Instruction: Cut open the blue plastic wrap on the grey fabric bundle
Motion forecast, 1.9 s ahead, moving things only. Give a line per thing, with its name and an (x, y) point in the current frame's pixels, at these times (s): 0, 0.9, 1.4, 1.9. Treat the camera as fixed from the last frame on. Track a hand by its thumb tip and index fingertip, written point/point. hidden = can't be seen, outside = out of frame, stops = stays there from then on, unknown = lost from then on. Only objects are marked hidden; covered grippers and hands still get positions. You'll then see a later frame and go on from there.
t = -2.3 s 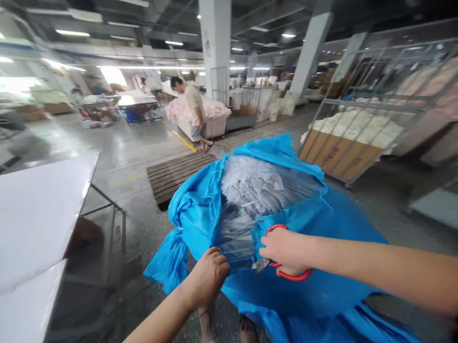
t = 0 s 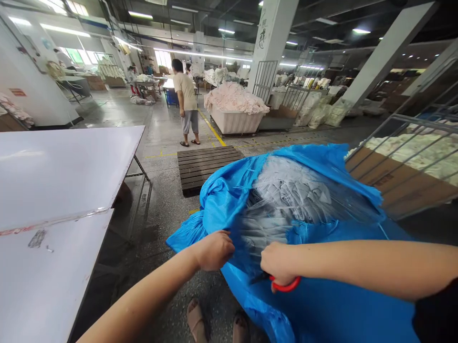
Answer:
red-handled scissors: (276, 279) (262, 294) (259, 288) (248, 284)
blue plastic wrap: (297, 238) (288, 252) (288, 251) (285, 249)
left hand: (230, 260)/(227, 265) (206, 257)/(203, 260) (201, 258)/(199, 259) (188, 244)/(184, 244)
right hand: (279, 294)/(273, 275) (264, 294)/(263, 285) (258, 283)/(254, 274) (245, 282)/(244, 276)

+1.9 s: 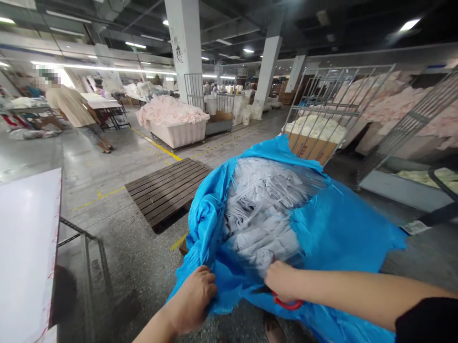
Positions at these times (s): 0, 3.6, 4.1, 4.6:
blue plastic wrap: (301, 243) (274, 229) stops

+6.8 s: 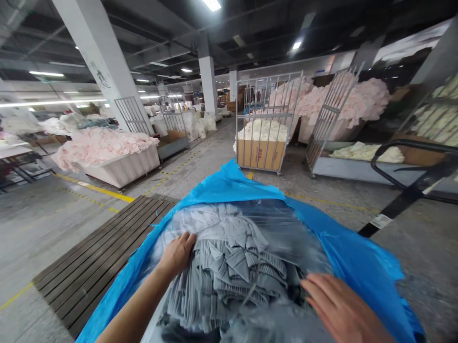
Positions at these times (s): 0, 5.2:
clear plastic liner: (240, 272) (250, 321)
right hand: (306, 294)/(290, 280) (223, 327)/(222, 326)

